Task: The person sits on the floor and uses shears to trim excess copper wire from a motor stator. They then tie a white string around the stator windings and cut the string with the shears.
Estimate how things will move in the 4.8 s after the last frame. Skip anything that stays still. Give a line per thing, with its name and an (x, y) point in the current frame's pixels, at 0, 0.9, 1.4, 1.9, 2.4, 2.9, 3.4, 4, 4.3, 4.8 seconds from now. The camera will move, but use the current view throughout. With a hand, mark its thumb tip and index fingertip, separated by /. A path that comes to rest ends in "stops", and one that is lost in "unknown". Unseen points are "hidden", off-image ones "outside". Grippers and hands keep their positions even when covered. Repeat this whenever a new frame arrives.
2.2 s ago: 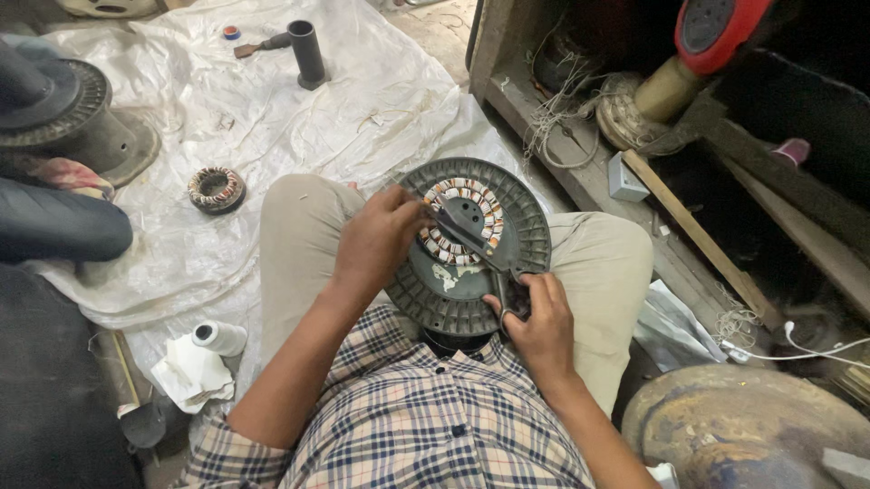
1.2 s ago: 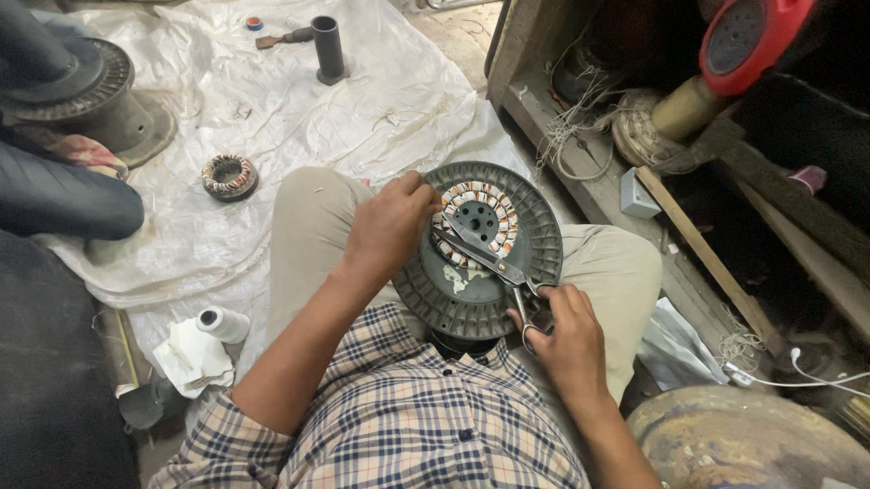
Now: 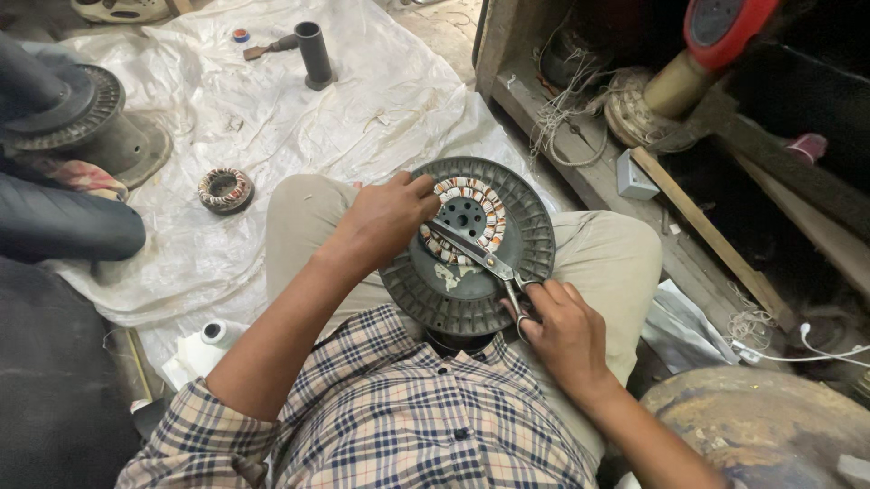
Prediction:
large metal shears: (493, 265) (491, 263) (534, 257) (570, 248) (558, 255) (560, 254) (564, 257) (577, 248) (622, 275) (501, 298)
left hand: (413, 219)/(427, 209) (328, 197)/(335, 210) (351, 219)/(360, 227) (367, 229)/(371, 221) (368, 232)/(373, 229) (369, 230)/(375, 233) (371, 231)/(376, 231) (371, 230)/(376, 232) (373, 238)/(362, 214) (476, 332)/(486, 290)
right hand: (515, 309)/(529, 298) (497, 312)/(529, 288) (513, 303)/(541, 290) (549, 281)/(547, 292) (544, 277)/(551, 299) (545, 274)/(557, 299) (548, 276)/(548, 295) (551, 282)/(554, 275) (555, 314)/(570, 284) (519, 335)/(518, 307)

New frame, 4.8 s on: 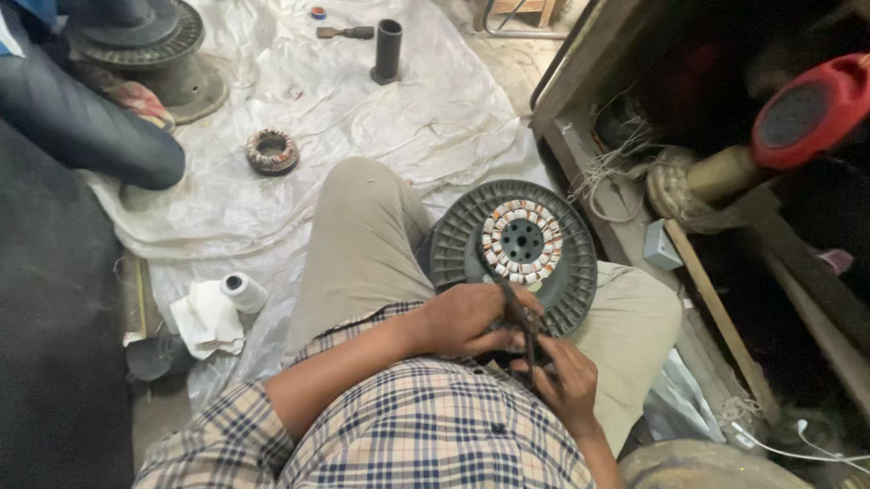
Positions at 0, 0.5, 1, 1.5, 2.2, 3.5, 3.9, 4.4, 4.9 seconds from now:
large metal shears: (523, 323) (507, 313) (573, 315) (527, 320) (526, 316) (531, 315) (542, 326) (554, 328) (557, 327)
left hand: (521, 345)/(534, 310) (496, 324)/(497, 303) (495, 306)/(500, 284) (495, 288)/(483, 201) (498, 286)/(478, 211) (497, 279)/(482, 205) (498, 279)/(482, 206) (495, 279)/(481, 201) (498, 291)/(490, 182)
right hand: (533, 362)/(539, 335) (527, 355)/(537, 331) (580, 349)/(558, 346) (545, 366)/(525, 365) (547, 362)/(527, 361) (548, 368)/(528, 364) (551, 376)/(529, 362) (570, 373)/(537, 357) (556, 362)/(529, 358)

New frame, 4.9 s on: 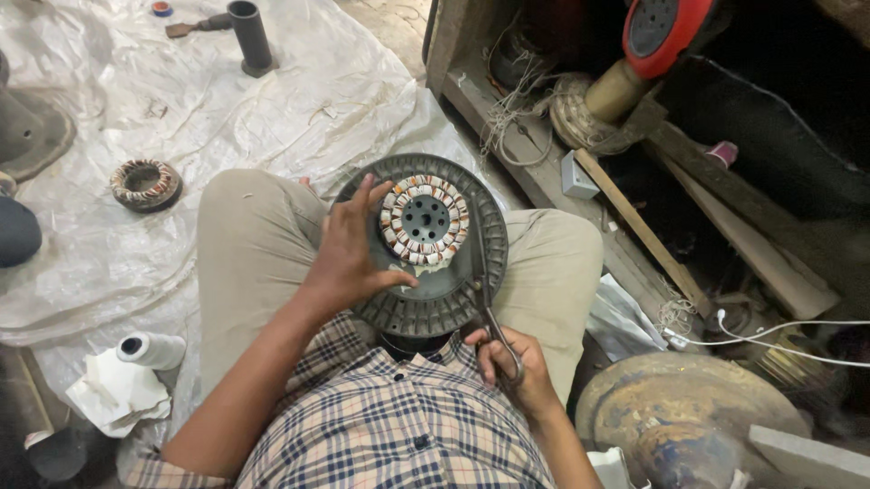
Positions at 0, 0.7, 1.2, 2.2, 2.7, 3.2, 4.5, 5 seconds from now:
large metal shears: (487, 302) (457, 295) (459, 304) (466, 304) (455, 294) (471, 303) (468, 297) (473, 307)
left hand: (415, 285)/(368, 176) (426, 276)/(372, 195) (433, 286)/(381, 200) (425, 277)/(375, 193) (428, 270)/(380, 203) (434, 282)/(378, 201) (425, 266)/(377, 205) (425, 267)/(377, 205)
right hand: (492, 338)/(469, 339) (466, 353)/(454, 347) (464, 352)/(453, 347) (465, 346)/(458, 353) (462, 348)/(459, 356) (467, 341)/(459, 348) (470, 344)/(463, 352) (471, 345)/(465, 356)

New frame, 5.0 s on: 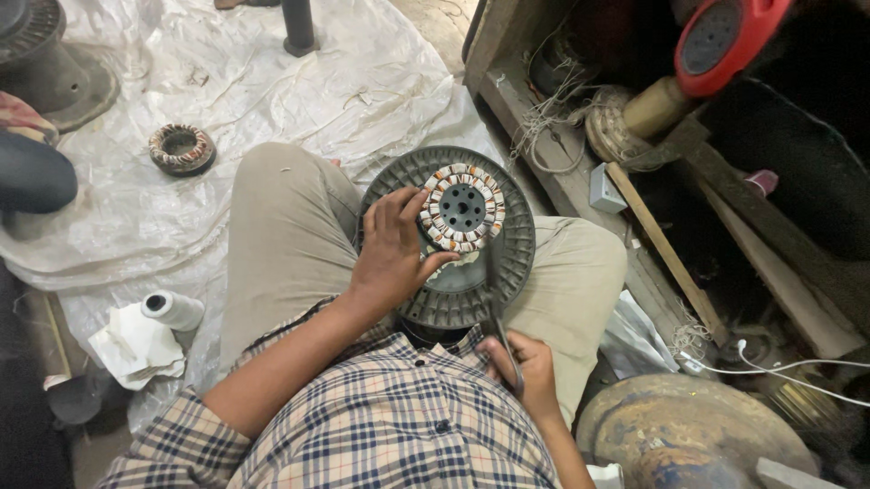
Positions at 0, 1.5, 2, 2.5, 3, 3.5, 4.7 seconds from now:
large metal shears: (495, 304) (498, 312) (502, 311) (496, 309) (480, 287) (504, 311) (491, 308)
left hand: (456, 259)/(418, 192) (453, 258)/(421, 191) (453, 259)/(423, 194) (451, 258)/(422, 194) (453, 258)/(422, 193) (469, 272)/(424, 178) (455, 266)/(420, 172)

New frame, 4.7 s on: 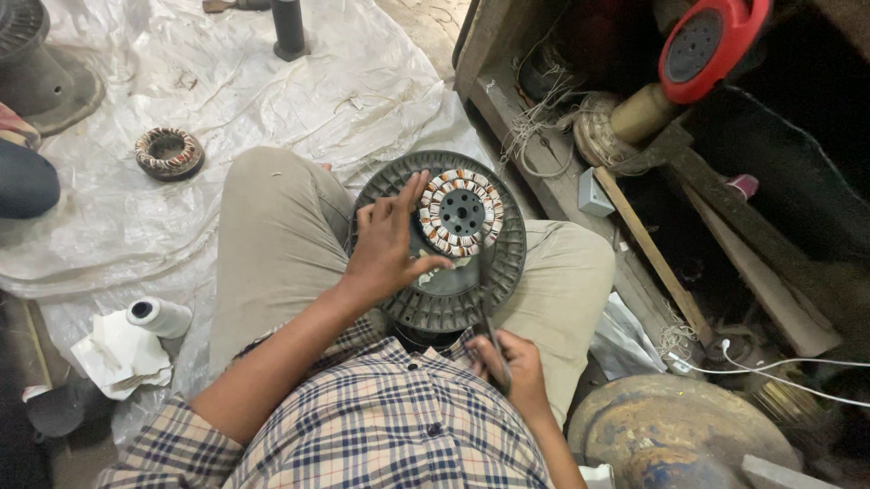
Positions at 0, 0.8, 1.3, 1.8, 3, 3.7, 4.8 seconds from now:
large metal shears: (484, 310) (494, 303) (480, 295) (485, 299) (494, 295) (494, 309) (473, 292)
left hand: (448, 269)/(414, 175) (448, 271)/(421, 183) (448, 263)/(423, 184) (448, 263)/(424, 184) (448, 263)/(427, 193) (442, 260)/(452, 230) (447, 261)/(421, 195)

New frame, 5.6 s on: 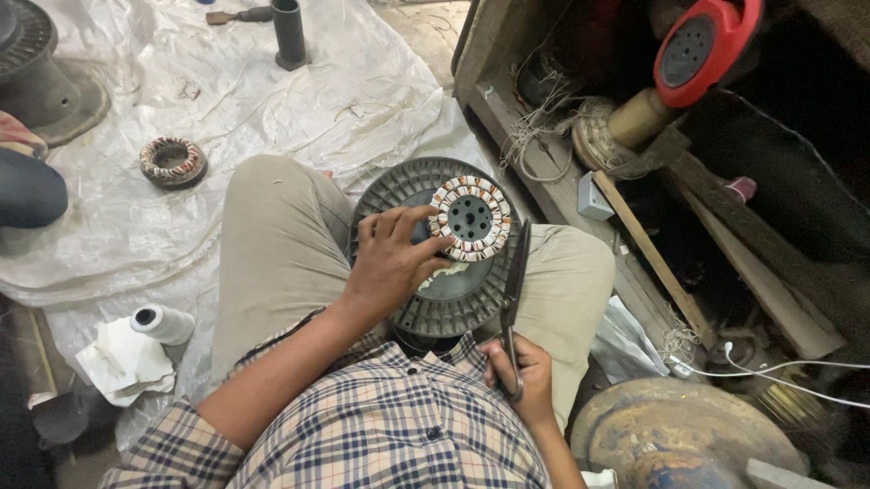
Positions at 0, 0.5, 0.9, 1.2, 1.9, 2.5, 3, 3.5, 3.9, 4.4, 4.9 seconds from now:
large metal shears: (510, 310) (479, 304) (498, 306) (491, 310) (499, 312) (503, 325) (481, 299) (492, 310) (485, 308) (478, 294) (493, 306)
left hand: (442, 268)/(448, 244) (435, 258)/(441, 236) (419, 243)/(429, 226) (446, 278)/(455, 252) (407, 259)/(439, 242) (433, 262)/(447, 240) (443, 268)/(446, 245) (412, 258)/(435, 235) (438, 269)/(439, 247) (449, 275)/(441, 258) (417, 253)/(428, 221)

